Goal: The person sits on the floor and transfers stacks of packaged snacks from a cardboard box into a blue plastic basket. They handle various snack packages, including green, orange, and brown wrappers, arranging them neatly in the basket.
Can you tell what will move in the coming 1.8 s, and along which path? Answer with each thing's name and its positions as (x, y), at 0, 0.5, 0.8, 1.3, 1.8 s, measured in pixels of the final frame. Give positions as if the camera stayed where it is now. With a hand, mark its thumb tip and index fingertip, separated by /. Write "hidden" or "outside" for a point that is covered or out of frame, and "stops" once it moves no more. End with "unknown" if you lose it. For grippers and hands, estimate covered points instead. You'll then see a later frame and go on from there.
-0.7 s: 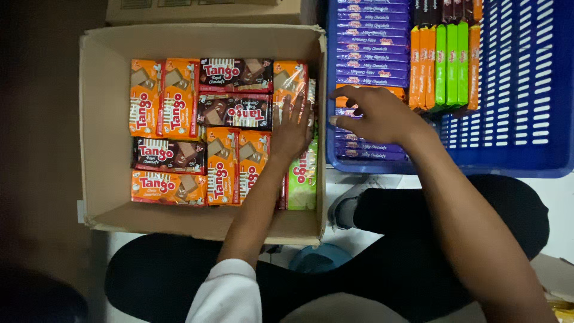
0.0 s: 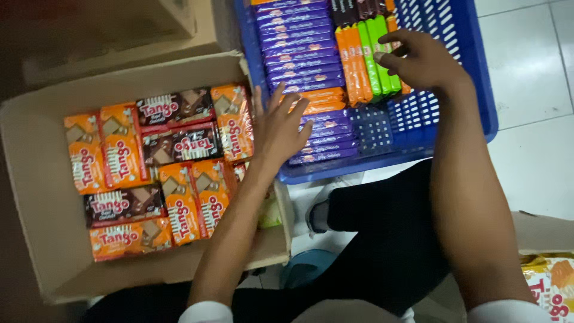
left hand: (312, 122)/(307, 101) (311, 134)/(304, 114) (310, 134)/(302, 113) (308, 131)/(300, 111) (308, 128)/(299, 109)
right hand: (376, 59)/(379, 44) (405, 89)/(413, 78) (392, 86)/(393, 69) (377, 83)/(396, 72) (350, 109)/(367, 85)

